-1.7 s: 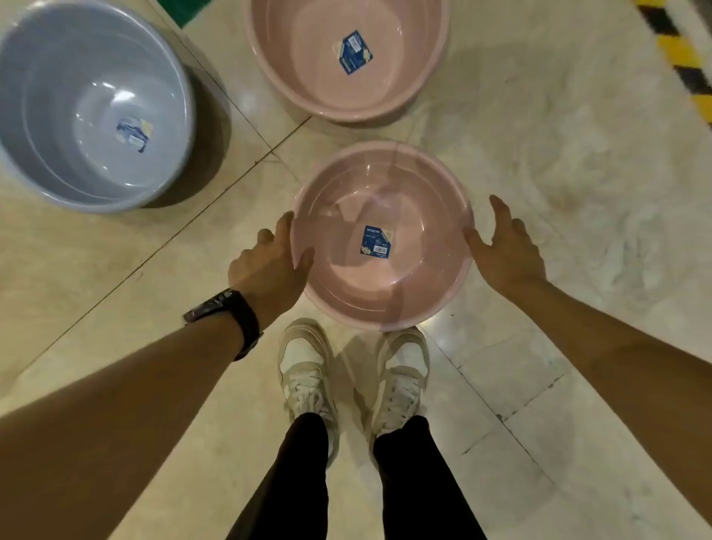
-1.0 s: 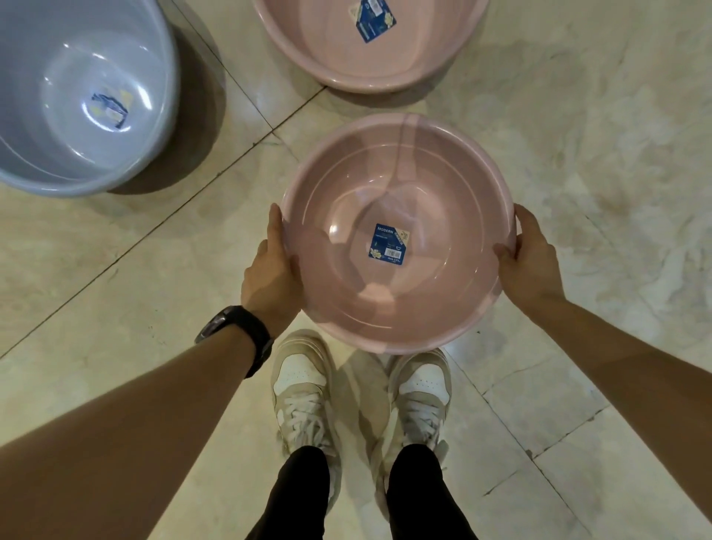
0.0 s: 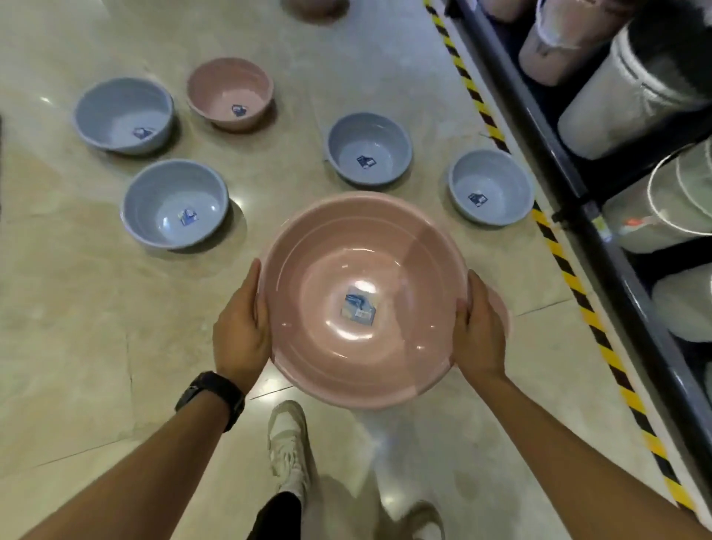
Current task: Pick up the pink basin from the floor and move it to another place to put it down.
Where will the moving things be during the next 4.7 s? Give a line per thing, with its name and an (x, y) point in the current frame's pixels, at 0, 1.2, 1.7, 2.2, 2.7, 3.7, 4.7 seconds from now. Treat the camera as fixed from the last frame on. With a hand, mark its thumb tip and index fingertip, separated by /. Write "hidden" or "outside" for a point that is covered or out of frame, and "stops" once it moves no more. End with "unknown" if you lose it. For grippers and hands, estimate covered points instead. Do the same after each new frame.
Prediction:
pink plastic basin: (363, 299) (323, 308) stops
pink plastic basin: (497, 313) (497, 313) (497, 313) (497, 313) (497, 313) (497, 313) (532, 246)
left hand: (263, 286)/(254, 255) (275, 304)/(269, 291) (280, 308)/(264, 289) (347, 257)/(338, 214) (481, 230)/(495, 159) (440, 306)/(436, 273) (442, 242)/(445, 213)
right hand: (461, 296)/(473, 269) (374, 306)/(380, 293) (371, 305)/(383, 291) (434, 272)/(460, 228) (674, 290)/outside (501, 342)/(523, 330) (578, 282)/(591, 259)

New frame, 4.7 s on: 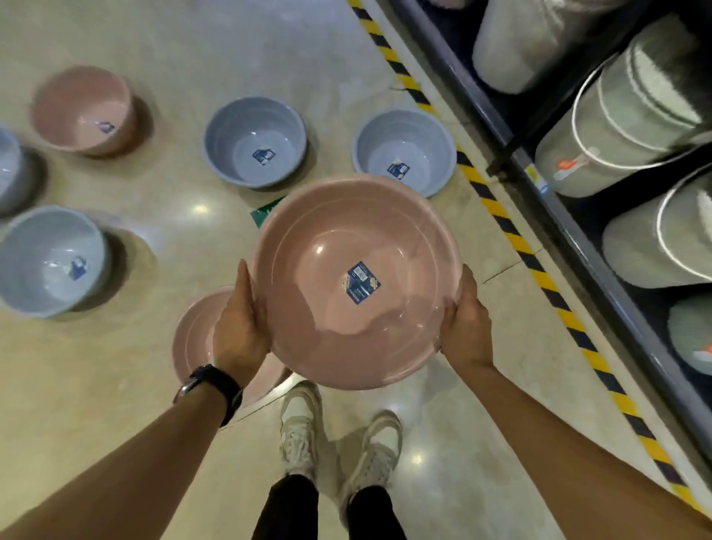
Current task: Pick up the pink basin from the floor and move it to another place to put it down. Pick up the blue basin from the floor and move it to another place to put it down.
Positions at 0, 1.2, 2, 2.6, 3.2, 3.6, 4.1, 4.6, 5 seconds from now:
pink plastic basin: (357, 282) (229, 344) (245, 351) stops
left hand: (264, 290)/(254, 256) (158, 367)/(149, 352) (163, 368)/(142, 353) outside unknown
right hand: (448, 298)/(462, 265) (280, 333)/(285, 311) (258, 321)/(269, 302) outside unknown

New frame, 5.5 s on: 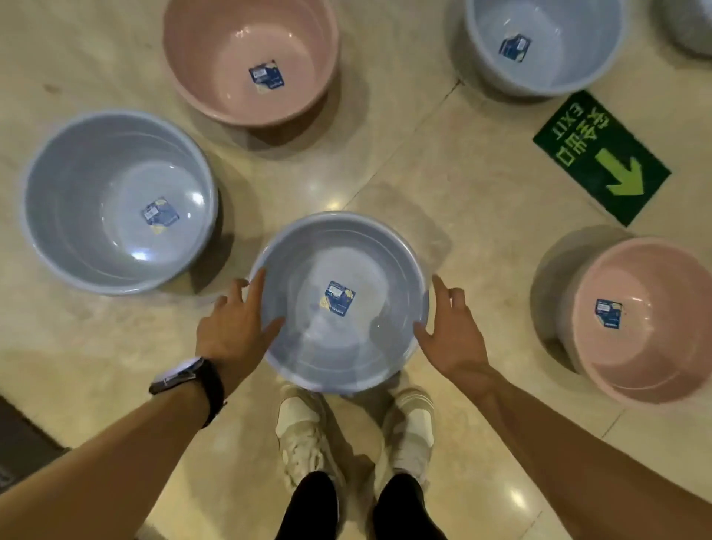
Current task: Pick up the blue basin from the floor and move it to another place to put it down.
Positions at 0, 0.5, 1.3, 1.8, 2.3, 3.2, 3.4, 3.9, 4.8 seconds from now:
blue plastic basin: (339, 302) (347, 298) hidden outside outside (696, 329) (693, 328) outside outside
left hand: (283, 313)/(260, 263) (265, 305)/(267, 267) unknown
right hand: (415, 319)/(437, 275) (427, 304)/(438, 267) unknown

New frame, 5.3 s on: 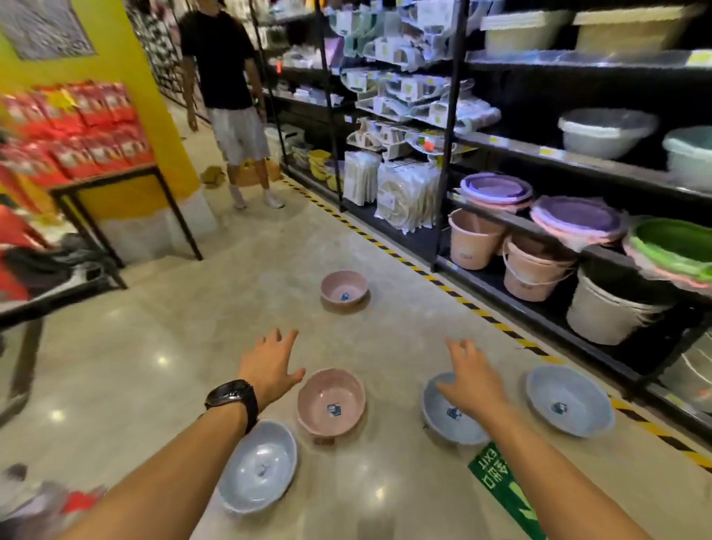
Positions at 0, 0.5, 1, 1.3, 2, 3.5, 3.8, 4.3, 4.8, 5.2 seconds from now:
blue plastic basin: (257, 465) (257, 465) (257, 465) (257, 465) (258, 432) outside outside outside outside outside
left hand: (309, 367)/(297, 328) (183, 398)/(172, 369) (202, 449)/(195, 427) (230, 471)/(212, 457) (217, 438)/(208, 428) outside/(523, 533) outside outside outside/(506, 539) (571, 524)/(572, 477)
right hand: (436, 379)/(446, 338) (270, 373)/(280, 337) (260, 416)/(262, 390) (277, 449)/(284, 428) (295, 421)/(301, 402) outside outside outside outside outside

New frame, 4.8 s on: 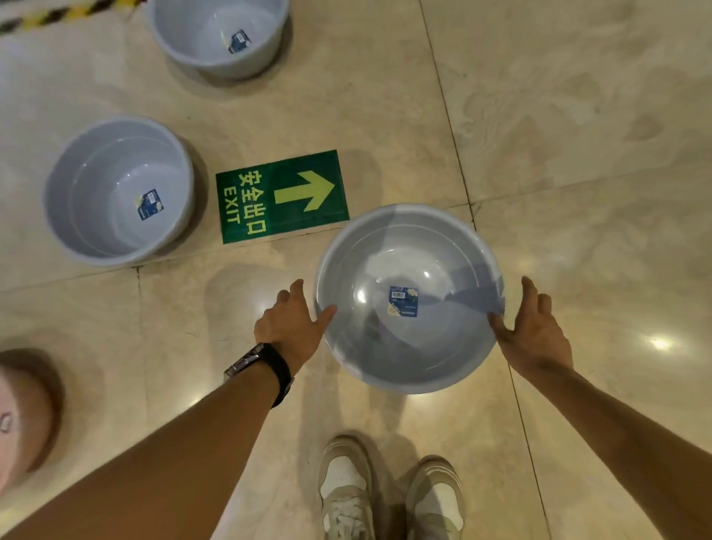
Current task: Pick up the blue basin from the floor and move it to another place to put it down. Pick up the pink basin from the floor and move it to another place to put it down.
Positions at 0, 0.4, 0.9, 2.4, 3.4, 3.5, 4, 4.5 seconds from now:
pink plastic basin: (20, 425) (20, 425) (20, 425) (20, 425) outside outside hidden (359, 383)
left hand: (334, 302)/(296, 272) (110, 81)/outside unknown
right hand: (484, 308)/(525, 278) outside unknown

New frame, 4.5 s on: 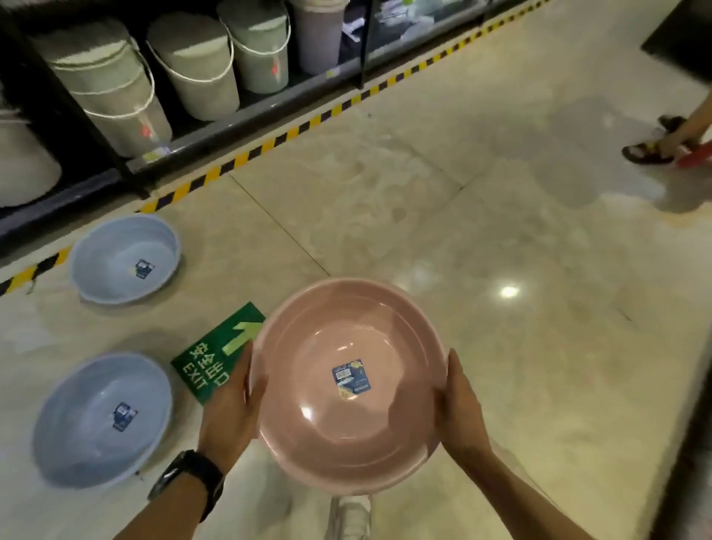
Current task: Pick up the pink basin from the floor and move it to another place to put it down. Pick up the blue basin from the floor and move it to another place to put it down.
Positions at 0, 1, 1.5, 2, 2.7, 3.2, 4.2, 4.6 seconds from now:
pink plastic basin: (349, 385) (344, 360) (341, 363) (341, 363) (341, 363) (341, 363) (341, 363) hidden
left hand: (272, 368)/(258, 335) (296, 356)/(287, 336) (300, 351)/(287, 329) (318, 264)/(288, 214) unknown
right hand: (434, 369)/(431, 354) (384, 365)/(397, 350) (390, 357)/(406, 338) (427, 285)/(449, 237) unknown

